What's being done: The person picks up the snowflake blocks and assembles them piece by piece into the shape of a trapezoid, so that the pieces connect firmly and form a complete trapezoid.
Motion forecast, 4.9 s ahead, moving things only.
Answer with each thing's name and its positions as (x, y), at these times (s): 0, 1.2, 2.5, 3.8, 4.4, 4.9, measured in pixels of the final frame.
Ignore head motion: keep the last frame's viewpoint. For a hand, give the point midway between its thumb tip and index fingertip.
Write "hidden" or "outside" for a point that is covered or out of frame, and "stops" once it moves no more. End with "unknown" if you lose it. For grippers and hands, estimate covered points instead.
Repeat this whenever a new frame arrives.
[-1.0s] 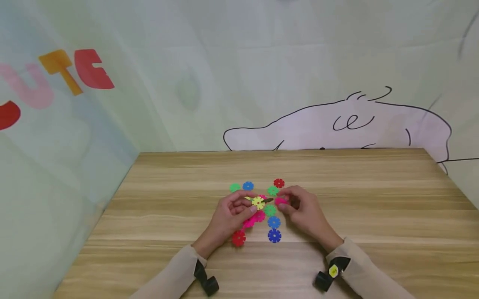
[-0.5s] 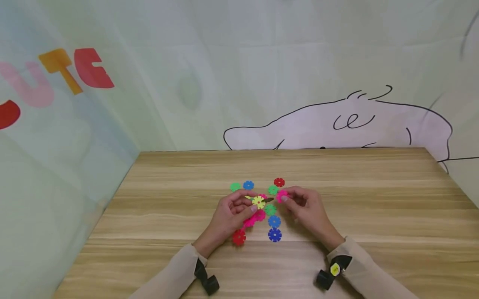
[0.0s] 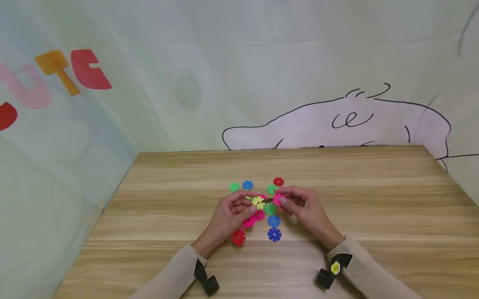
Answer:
chain of linked snowflake blocks: (254, 213) (255, 216) (247, 220) (246, 217) (243, 214) (240, 213)
pink snowflake block: (278, 200) (278, 204) (267, 212) (267, 213) (264, 210) (260, 207)
red snowflake block: (278, 181) (278, 181) (278, 181) (279, 182) (284, 188) (284, 189)
right hand: (268, 195) (266, 200) (260, 201) (270, 181) (272, 188) (271, 191)

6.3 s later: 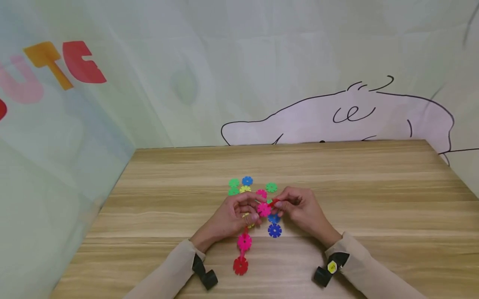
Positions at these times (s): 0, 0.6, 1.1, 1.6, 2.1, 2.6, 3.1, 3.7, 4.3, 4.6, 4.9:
chain of linked snowflake blocks: (248, 223) (247, 221) (243, 213) (243, 214) (242, 214) (241, 212) (243, 215) (243, 223) (238, 228) stops
pink snowflake block: (263, 210) (261, 206) (256, 195) (258, 197) (259, 197) (260, 201) (261, 205) (259, 209) (248, 212) stops
red snowflake block: (273, 203) (271, 198) (263, 189) (265, 191) (267, 192) (268, 197) (269, 199) (261, 201) (253, 204) stops
green snowflake block: (271, 188) (271, 188) (271, 186) (276, 190) (277, 186) (276, 191) (275, 192) (270, 196) (258, 195) stops
left hand: (254, 207) (253, 202) (245, 190) (247, 193) (247, 194) (251, 198) (252, 201) (252, 196) (248, 191) stops
right hand: (264, 204) (265, 196) (263, 186) (268, 189) (267, 184) (264, 188) (263, 189) (259, 190) (263, 193) (260, 199) (264, 199)

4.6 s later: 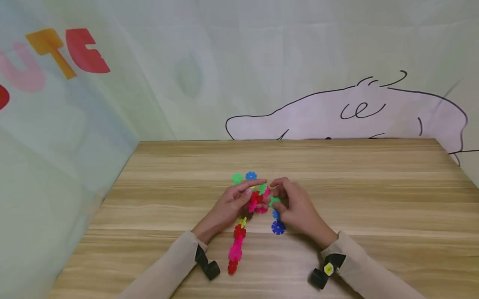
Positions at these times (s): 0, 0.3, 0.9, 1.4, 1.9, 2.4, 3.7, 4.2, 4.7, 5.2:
pink snowflake block: (252, 206) (254, 207) (255, 210) (255, 212) (257, 215) (256, 214) (255, 208) (255, 209) stops
red snowflake block: (257, 198) (259, 199) (261, 202) (262, 204) (264, 209) (262, 207) hidden hidden hidden hidden
green snowflake block: (263, 189) (264, 190) (264, 192) (264, 193) (266, 199) (265, 196) (262, 190) (264, 191) stops
green snowflake block: (274, 202) (277, 201) (278, 192) (277, 192) (275, 196) (275, 193) (272, 186) (273, 188) (274, 190) (275, 192)
light blue snowflake block: (276, 214) (276, 214) (276, 214) (276, 214) (276, 214) (276, 214) (286, 193) (287, 186) (286, 189) (284, 190)
left hand: (250, 184) (253, 185) (255, 190) (256, 192) (258, 198) (257, 194) (253, 188) (254, 189) (255, 190) (256, 193)
right hand: (263, 194) (267, 195) (269, 187) (270, 188) (267, 194) (266, 189) (274, 193) (276, 184) stops

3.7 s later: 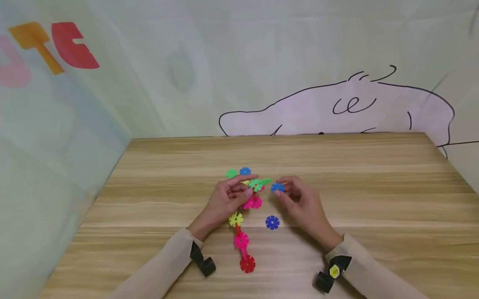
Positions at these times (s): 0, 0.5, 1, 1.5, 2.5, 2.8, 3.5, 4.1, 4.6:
chain of linked snowflake blocks: (236, 219) (236, 220) (236, 221) (237, 223) (246, 234) (247, 248) (244, 240) (250, 237) (249, 238)
pink snowflake block: (249, 203) (248, 204) (249, 205) (249, 207) (249, 213) (248, 226) (241, 219) (245, 217) (245, 217)
red snowflake block: hidden hidden hidden hidden (252, 204) (248, 216) (240, 208) stops
green snowflake block: (255, 185) (257, 186) (257, 187) (258, 189) (257, 194) (253, 208) (239, 198) stops
green snowflake block: (265, 181) (266, 182) (267, 185) (267, 186) (263, 189) (257, 190) (243, 190) stops
light blue snowflake block: (278, 188) (278, 181) (277, 183) (275, 185) (271, 184) (264, 193) (248, 182) (247, 179) (250, 182)
dark blue snowflake block: (272, 222) (272, 222) (272, 222) (272, 222) (272, 222) (272, 222) (272, 222) (273, 195) (264, 175)
left hand: (246, 184) (247, 184) (248, 185) (249, 188) (248, 186) (250, 189) (238, 179) stops
right hand: (267, 188) (269, 179) (269, 178) (267, 180) (263, 182) (257, 187) (258, 205) (261, 191) (256, 173)

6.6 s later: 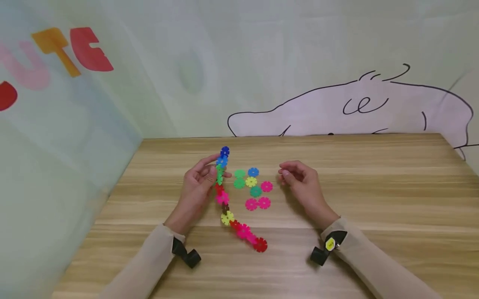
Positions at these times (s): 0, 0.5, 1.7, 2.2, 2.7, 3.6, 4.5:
chain of linked snowflake blocks: (228, 218) (255, 219) (261, 226) (261, 228) (260, 232) (258, 238) (246, 224)
pink snowflake block: (222, 198) (240, 206) (247, 214) (247, 214) (248, 217) (246, 222) (235, 208)
red snowflake block: (219, 189) (234, 201) (242, 207) (241, 208) (242, 210) (240, 214) (230, 200)
green snowflake block: (220, 179) (229, 194) (237, 199) (238, 200) (239, 202) (237, 206) (227, 192)
green snowflake block: (220, 170) hidden hidden hidden hidden hidden (226, 183)
light blue snowflake block: (222, 162) (226, 176) (238, 181) (240, 182) (242, 183) (243, 188) (226, 174)
dark blue snowflake block: (225, 152) (225, 167) (240, 172) (243, 173) (246, 175) (246, 179) (226, 166)
pink snowflake block: (266, 186) (266, 186) (263, 174) (258, 165) (254, 166) (249, 171) (226, 157)
left hand: (211, 160) (218, 172) (230, 180) (231, 180) (233, 182) (234, 186) (218, 174)
right hand: (271, 169) (266, 175) (255, 170) (251, 163) (248, 164) (241, 169) (252, 165)

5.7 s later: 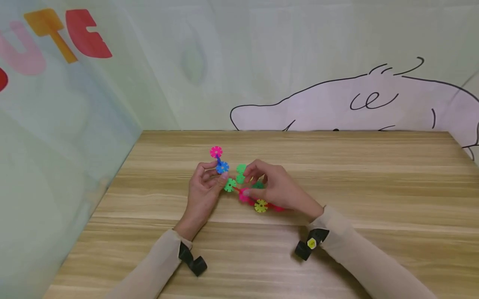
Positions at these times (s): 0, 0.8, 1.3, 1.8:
chain of linked snowflake blocks: (260, 205) (266, 198) (271, 201) (271, 202)
light blue snowflake block: (222, 168) (226, 171) (230, 173) (231, 174)
dark blue snowflake block: (219, 159) (224, 162) (230, 165) (231, 165)
pink snowflake block: (216, 152) (223, 154) (229, 157) (230, 157)
right hand: (235, 185) (239, 174) (246, 161) (246, 164)

